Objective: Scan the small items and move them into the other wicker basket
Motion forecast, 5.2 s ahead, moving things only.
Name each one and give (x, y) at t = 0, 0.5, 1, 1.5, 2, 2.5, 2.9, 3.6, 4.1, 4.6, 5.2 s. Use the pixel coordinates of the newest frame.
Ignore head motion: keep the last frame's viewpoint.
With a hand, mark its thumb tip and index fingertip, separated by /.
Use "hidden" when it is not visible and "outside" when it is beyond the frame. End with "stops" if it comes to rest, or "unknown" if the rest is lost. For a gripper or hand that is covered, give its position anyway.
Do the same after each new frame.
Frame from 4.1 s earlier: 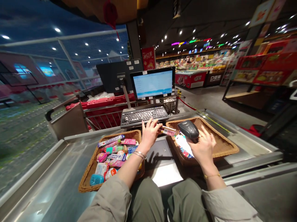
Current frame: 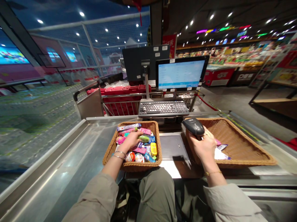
black barcode scanner: (194, 127) (191, 126) (182, 129) (180, 132) (179, 134) (180, 134) (188, 131) (227, 131) (249, 138) (227, 132) (202, 128)
green gum pack: (144, 138) (147, 131) (157, 124) (161, 123) (161, 123) (162, 122) (166, 122) (191, 130) (218, 138) stops
left hand: (140, 140)/(143, 135) (143, 134)/(145, 130) (152, 128)/(155, 125) (156, 127)/(158, 124) (157, 127)/(159, 124) (158, 127)/(160, 124) (161, 126)/(164, 123) (184, 129)/(188, 127) (199, 136)/(200, 124) (185, 140)/(187, 129) (159, 138)/(161, 128)
right hand: (190, 133)/(194, 130) (189, 133)/(192, 131) (185, 137)/(184, 133) (183, 139)/(182, 136) (182, 141)/(181, 138) (183, 142)/(180, 137) (189, 138)/(189, 131) (220, 137)/(224, 137) (237, 142)/(247, 141) (219, 139)/(225, 139) (197, 134)/(202, 133)

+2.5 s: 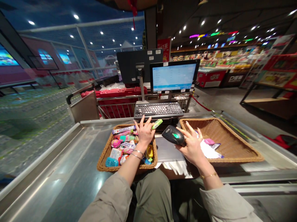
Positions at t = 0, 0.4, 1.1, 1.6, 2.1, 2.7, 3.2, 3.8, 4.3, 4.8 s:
black barcode scanner: (174, 135) (181, 132) (217, 131) (238, 137) (218, 132) (195, 128) (187, 128) (184, 128) (185, 128) (186, 129)
green gum pack: (157, 124) (161, 124) (185, 131) (211, 138) stops
left hand: (153, 129)/(155, 126) (156, 128)/(159, 125) (179, 131)/(182, 128) (193, 136)/(194, 124) (180, 140)/(181, 130) (155, 140)/(156, 130) (134, 133)/(134, 126) (129, 131)/(129, 128) (133, 129)/(133, 127) (134, 127)/(134, 123)
right hand: (177, 143)/(175, 138) (183, 139)/(183, 132) (211, 137)/(215, 136) (228, 141)/(237, 140) (211, 139)/(217, 138) (191, 135)/(195, 134) (183, 133)/(187, 132) (180, 133)/(184, 133) (181, 134)/(186, 133) (182, 134)/(186, 133)

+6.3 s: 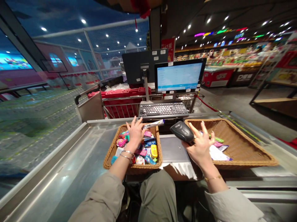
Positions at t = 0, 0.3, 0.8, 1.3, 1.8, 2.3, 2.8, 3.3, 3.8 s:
black barcode scanner: (182, 131) (180, 134) (180, 135) (182, 135) (190, 133) (206, 131) (234, 133) (242, 135) (229, 133)
long white and blue candy stick: (154, 124) (163, 123) (170, 122) (173, 121) (176, 121) (186, 121) (201, 126) (211, 142) (211, 142)
left hand: (145, 129)/(146, 126) (153, 128)/(155, 125) (159, 127)/(160, 125) (162, 126)/(162, 124) (165, 126)/(165, 123) (173, 126)/(174, 122) (185, 126)/(188, 123) (199, 135)/(200, 122) (190, 136)/(191, 126)
right hand: (186, 139)/(185, 134) (183, 141)/(184, 140) (184, 142)/(184, 140) (186, 142)/(186, 141) (191, 140)/(192, 136) (205, 139)/(209, 132) (228, 140)/(233, 137) (233, 141)/(243, 136) (224, 139)/(228, 136)

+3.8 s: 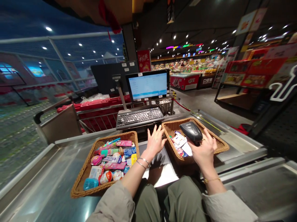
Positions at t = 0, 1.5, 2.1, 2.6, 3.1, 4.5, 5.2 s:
black barcode scanner: (191, 131) (162, 134) (166, 133) (165, 134) (163, 135) (159, 139) (160, 139)
slim brown candy pack: (121, 151) hidden hidden hidden (125, 139) (140, 133) (141, 133)
left hand: (165, 139)/(165, 130) (125, 152)/(121, 146) (126, 150)/(121, 148) (116, 149)/(116, 149) (122, 142)/(122, 142) (136, 138)/(137, 134) (136, 137)/(137, 134)
right hand: (188, 138)/(191, 134) (160, 141)/(163, 138) (164, 140)/(167, 136) (163, 141)/(166, 137) (162, 142)/(165, 136) (161, 146)/(161, 143) (162, 146)/(161, 142)

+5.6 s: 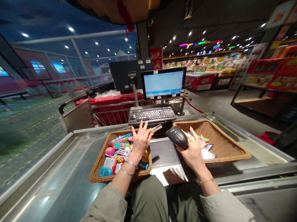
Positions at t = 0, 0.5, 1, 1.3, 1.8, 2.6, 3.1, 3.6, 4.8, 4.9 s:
black barcode scanner: (177, 136) (195, 134) (214, 136) (209, 135) (183, 133) (173, 134) stops
slim brown candy pack: (156, 129) (172, 130) (195, 140) hidden hidden hidden hidden hidden hidden hidden
pink candy tube with green end: (119, 141) (119, 141) (119, 141) (119, 141) (119, 141) (123, 139) (126, 137) (130, 140) (138, 133) (140, 132)
left hand: (152, 133)/(152, 130) (167, 133)/(168, 129) (188, 137)/(192, 129) (182, 140)/(182, 130) (150, 139)/(149, 131) (126, 139)/(129, 136) (126, 136)/(129, 136) (133, 141)/(134, 137) (127, 137)/(130, 133) (130, 136)/(132, 132)
right hand: (178, 143)/(179, 136) (193, 142)/(196, 137) (208, 142)/(213, 139) (205, 141)/(208, 140) (181, 140)/(184, 136) (172, 140)/(175, 136) (172, 140)/(174, 137) (173, 141)/(175, 137) (172, 142)/(174, 135) (172, 142)/(174, 135)

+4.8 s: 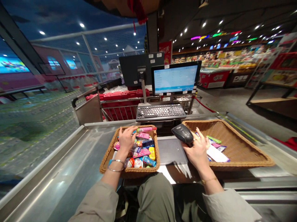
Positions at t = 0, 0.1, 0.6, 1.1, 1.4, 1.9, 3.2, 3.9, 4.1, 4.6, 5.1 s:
black barcode scanner: (182, 133) (182, 134) (179, 137) (176, 138) (177, 138) (177, 138) (224, 137) (236, 140) (227, 137) (201, 133) (189, 133)
pink candy tube with green end: (146, 129) (148, 129) (161, 128) (163, 128) (164, 127) (165, 127) (191, 128) (199, 141) (199, 141) hidden hidden
left hand: (135, 132)/(138, 128) (138, 132)/(140, 128) (149, 131)/(152, 128) (151, 131)/(154, 128) (152, 131)/(155, 128) (153, 131)/(156, 128) (179, 130)/(182, 126) (193, 141)/(194, 132) (185, 141)/(186, 133) (158, 139)/(158, 130) (130, 143)/(134, 135)
right hand: (182, 141)/(184, 134) (182, 141)/(184, 133) (181, 145)/(181, 142) (180, 146)/(180, 144) (180, 146)/(180, 144) (181, 146)/(180, 144) (219, 145)/(223, 141) (229, 146)/(236, 143) (220, 144)/(227, 141) (197, 140)/(201, 137) (185, 139)/(189, 137)

